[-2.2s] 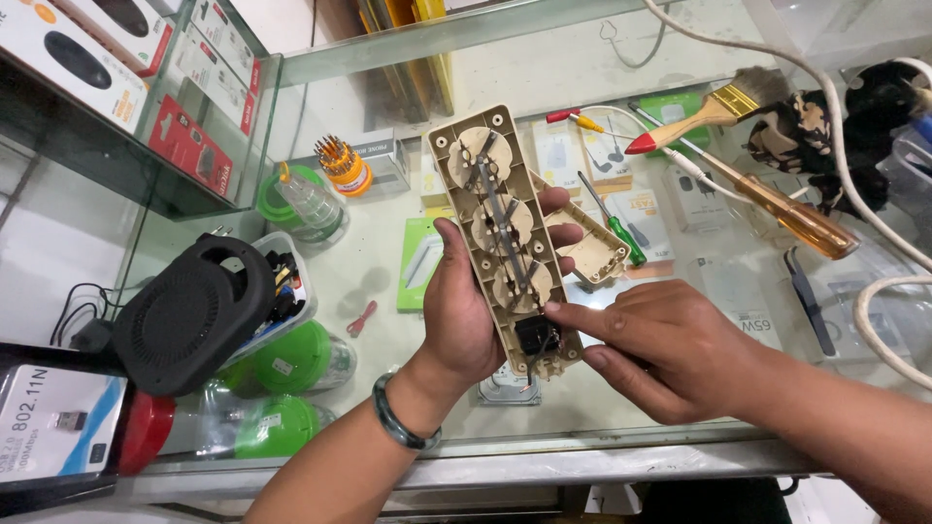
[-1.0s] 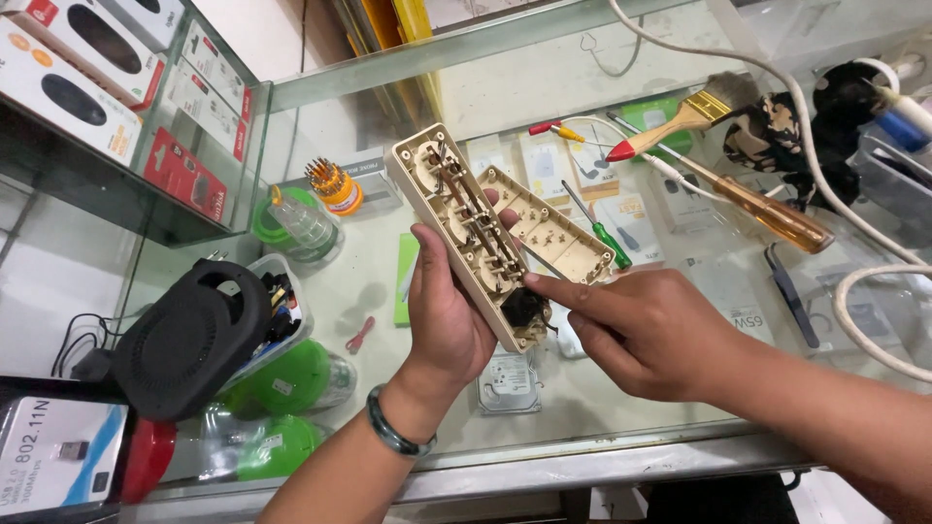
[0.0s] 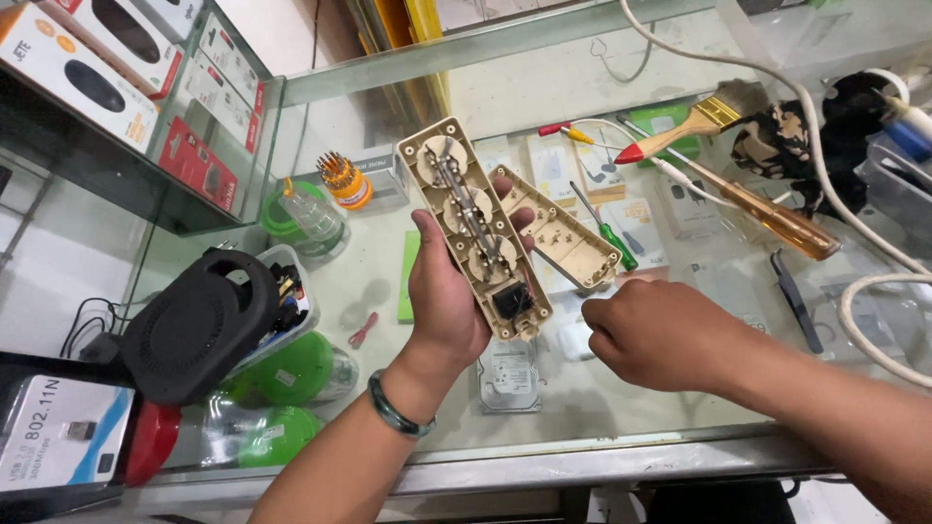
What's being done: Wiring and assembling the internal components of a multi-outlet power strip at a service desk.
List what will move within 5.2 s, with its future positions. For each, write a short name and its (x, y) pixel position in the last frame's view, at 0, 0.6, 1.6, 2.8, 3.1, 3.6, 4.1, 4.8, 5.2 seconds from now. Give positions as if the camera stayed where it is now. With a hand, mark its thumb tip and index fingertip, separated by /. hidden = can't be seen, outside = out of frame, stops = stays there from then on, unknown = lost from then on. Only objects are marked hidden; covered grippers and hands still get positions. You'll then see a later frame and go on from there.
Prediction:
beige three-socket power strip body with red switch: (475, 229) (558, 286) (564, 302) (581, 311) (576, 308) (571, 306) (515, 245) (552, 227) (548, 226)
left hand: (418, 211)/(481, 180) (580, 304)/(563, 229) (550, 269)/(559, 253) (569, 355)/(562, 285) (581, 367)/(566, 285) (590, 341)/(562, 263) (475, 236)/(498, 195) (507, 239)/(473, 186) (595, 297)/(536, 202)
right hand: (598, 327)/(613, 341) (591, 269)/(563, 232) (578, 290)/(576, 270) (586, 343)/(591, 288) (583, 342)/(588, 280) (594, 309)/(584, 256) (543, 354)/(551, 237) (647, 255)/(561, 254) (626, 259)/(559, 252)

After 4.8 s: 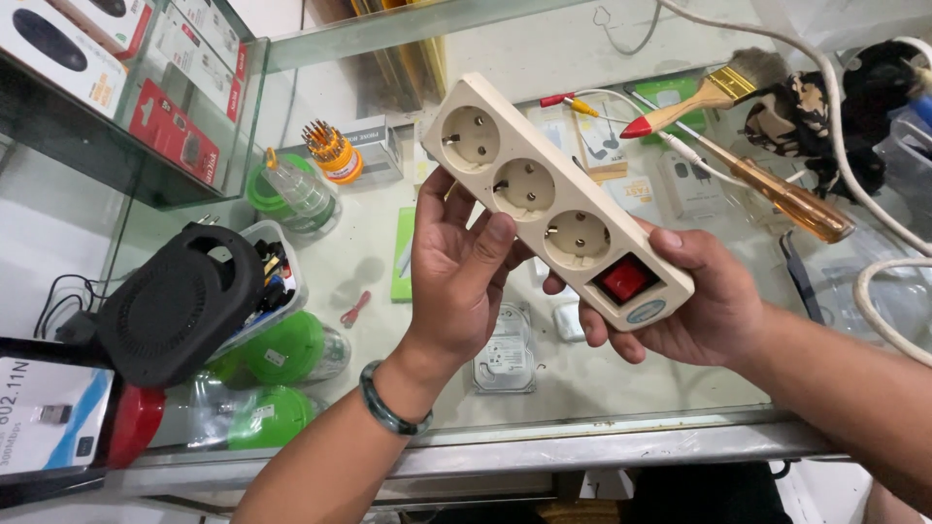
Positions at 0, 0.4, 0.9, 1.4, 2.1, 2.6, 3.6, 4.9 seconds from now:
beige three-socket power strip body with red switch: (553, 207) (549, 206) (548, 200) (551, 199) (527, 224) (506, 223) (471, 243) (487, 266)
left hand: (505, 219)/(468, 161) (599, 284)/(537, 179) (594, 282)/(512, 158) (597, 289)/(518, 162) (560, 275)/(564, 218) (546, 267)/(552, 243) (428, 295)/(512, 197) (402, 234)/(554, 269)
right hand: (657, 239)/(561, 236) (634, 243)/(560, 234) (634, 242)/(560, 230) (643, 254)/(562, 236) (583, 301)/(627, 201) (603, 305)/(607, 222) (589, 323)/(544, 268) (568, 360)/(580, 334)

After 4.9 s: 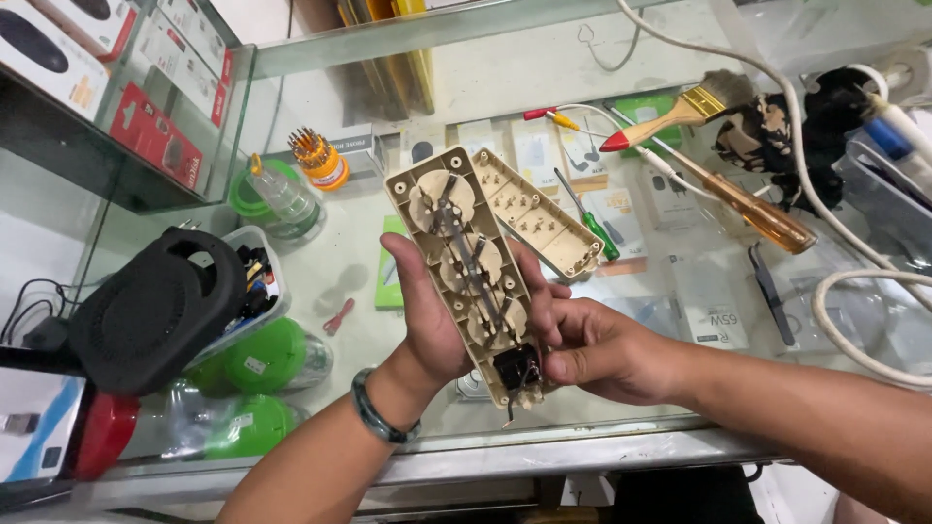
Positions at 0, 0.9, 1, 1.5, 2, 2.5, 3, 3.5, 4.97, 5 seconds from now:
beige three-socket power strip body with red switch: (470, 277) (470, 278) (466, 274) (475, 281) (478, 288) (472, 280) (494, 294) (500, 296) (487, 275) (485, 275)
left hand: (387, 245)/(535, 281) (391, 242)/(536, 289) (387, 239)/(532, 285) (402, 238)/(539, 285) (405, 235)/(546, 289) (396, 236)/(535, 286) (415, 256)/(564, 322) (430, 243)/(562, 310) (417, 222)/(543, 272) (416, 221)/(545, 273)
right hand: (549, 369)/(561, 344) (547, 370)/(562, 343) (544, 367)/(558, 340) (546, 375)/(568, 346) (545, 382)/(559, 352) (530, 385)/(547, 350) (545, 411)/(568, 383) (536, 410)/(563, 376) (523, 380)/(547, 347) (523, 380)/(546, 347)

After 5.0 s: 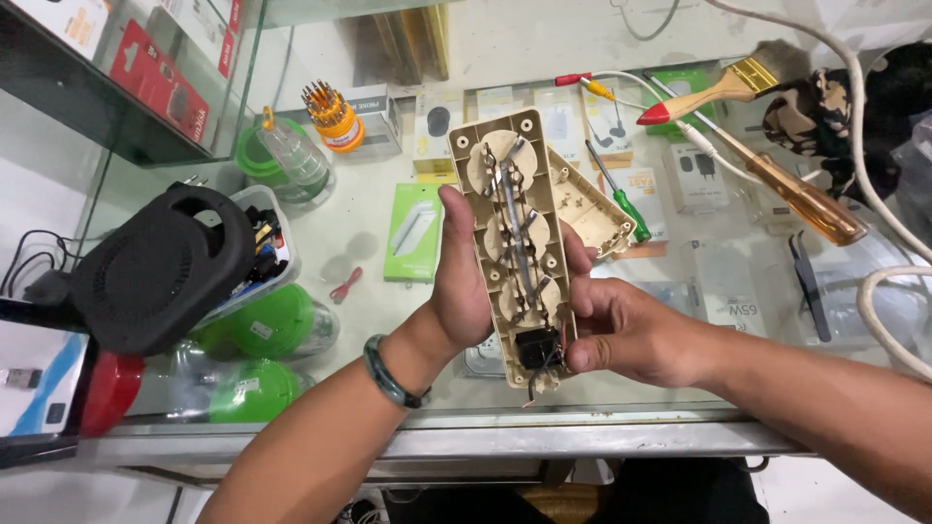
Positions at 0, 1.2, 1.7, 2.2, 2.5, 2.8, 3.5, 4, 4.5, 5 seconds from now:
beige three-socket power strip body with red switch: (517, 249) (468, 216) (481, 224) (477, 234) (467, 235) (459, 241) (520, 255) (610, 123) (600, 118) (646, 224)
left hand: (446, 186)/(582, 251) (388, 190)/(538, 211) (401, 197)/(552, 218) (387, 222)/(560, 233) (385, 229)/(570, 225) (372, 257)/(551, 230) (451, 270)/(560, 202) (568, 223)/(576, 193) (561, 228)/(579, 204) (556, 238)/(590, 259)
right hand: (550, 362)/(575, 329) (595, 276)/(581, 262) (591, 302)/(547, 295) (589, 322)/(547, 271) (591, 326)/(558, 316) (589, 340)/(566, 327) (570, 347)/(525, 327) (612, 229)/(586, 206) (613, 238)/(595, 216) (604, 261)/(610, 200)

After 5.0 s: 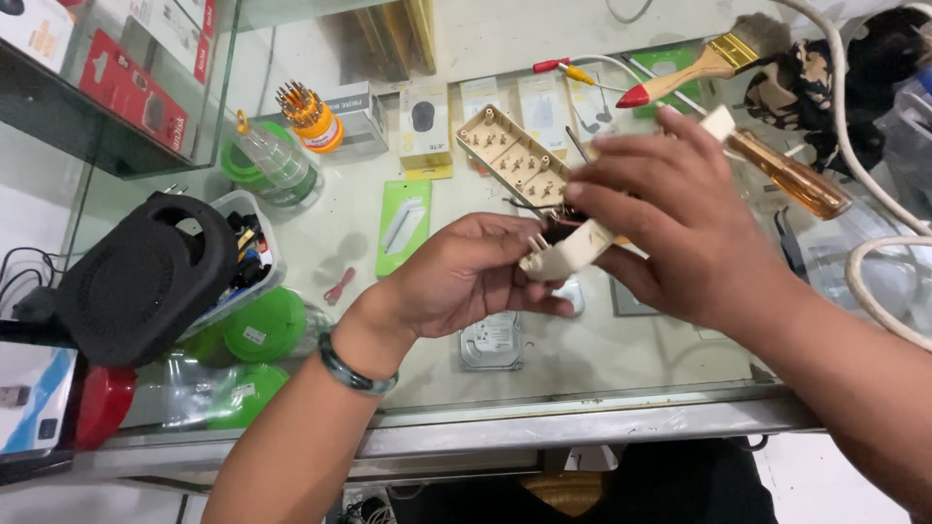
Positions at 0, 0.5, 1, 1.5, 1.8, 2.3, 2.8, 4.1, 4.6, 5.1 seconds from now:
beige three-socket power strip body with red switch: (619, 207) (586, 268) (583, 285) (571, 292) (559, 293) (567, 288) (557, 233) (545, 227) stops
left hand: (531, 226)/(568, 245) (566, 234)/(554, 204) (564, 233)/(546, 219) (562, 237)/(541, 230) (552, 224)/(533, 218) (550, 218)/(537, 209) (484, 169)/(508, 145) (518, 200)/(516, 128) (551, 231)/(504, 117) (546, 232)/(504, 120)
right hand: (579, 246)/(580, 184) (617, 218)/(631, 217) (593, 213)/(620, 232) (584, 225)/(589, 240) (574, 217)/(590, 245) (582, 218)/(593, 246) (603, 212)/(549, 238) (569, 249)/(552, 213) (570, 247)/(551, 214) (555, 267)/(536, 212)

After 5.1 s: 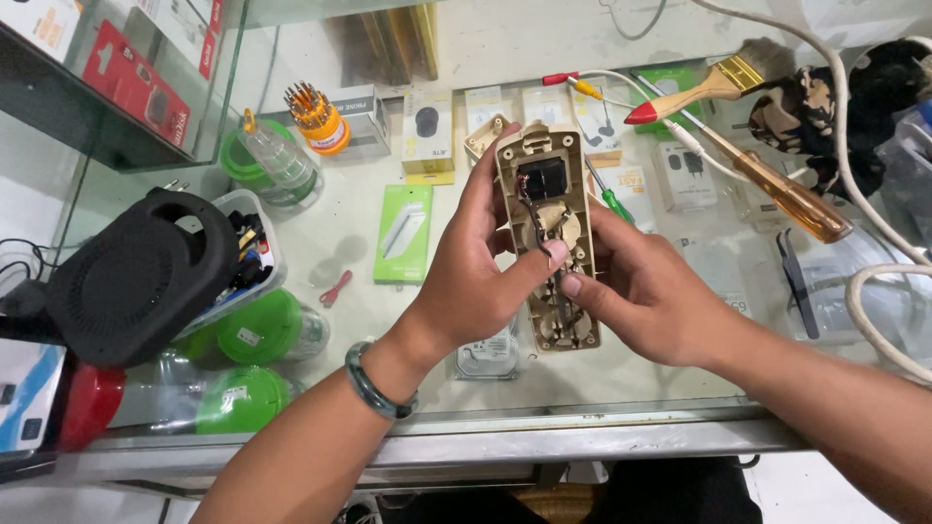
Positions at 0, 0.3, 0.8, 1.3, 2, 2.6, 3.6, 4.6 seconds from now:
beige three-socket power strip body with red switch: (550, 242) (546, 246) (544, 248) (560, 208) (566, 210) (572, 213) (577, 219) (566, 236)
left hand: (559, 242)/(520, 128) (558, 234)/(518, 133) (560, 231)/(517, 135) (564, 241)/(516, 134) (573, 260)/(523, 132) (578, 267)/(537, 133) (563, 226)/(538, 201) (513, 201)/(508, 191)
right hand: (564, 276)/(546, 221) (561, 282)/(541, 228) (561, 277)/(535, 230) (588, 252)/(560, 197) (575, 273)/(551, 192) (585, 280)/(557, 200) (578, 294)/(564, 215) (587, 305)/(554, 219)

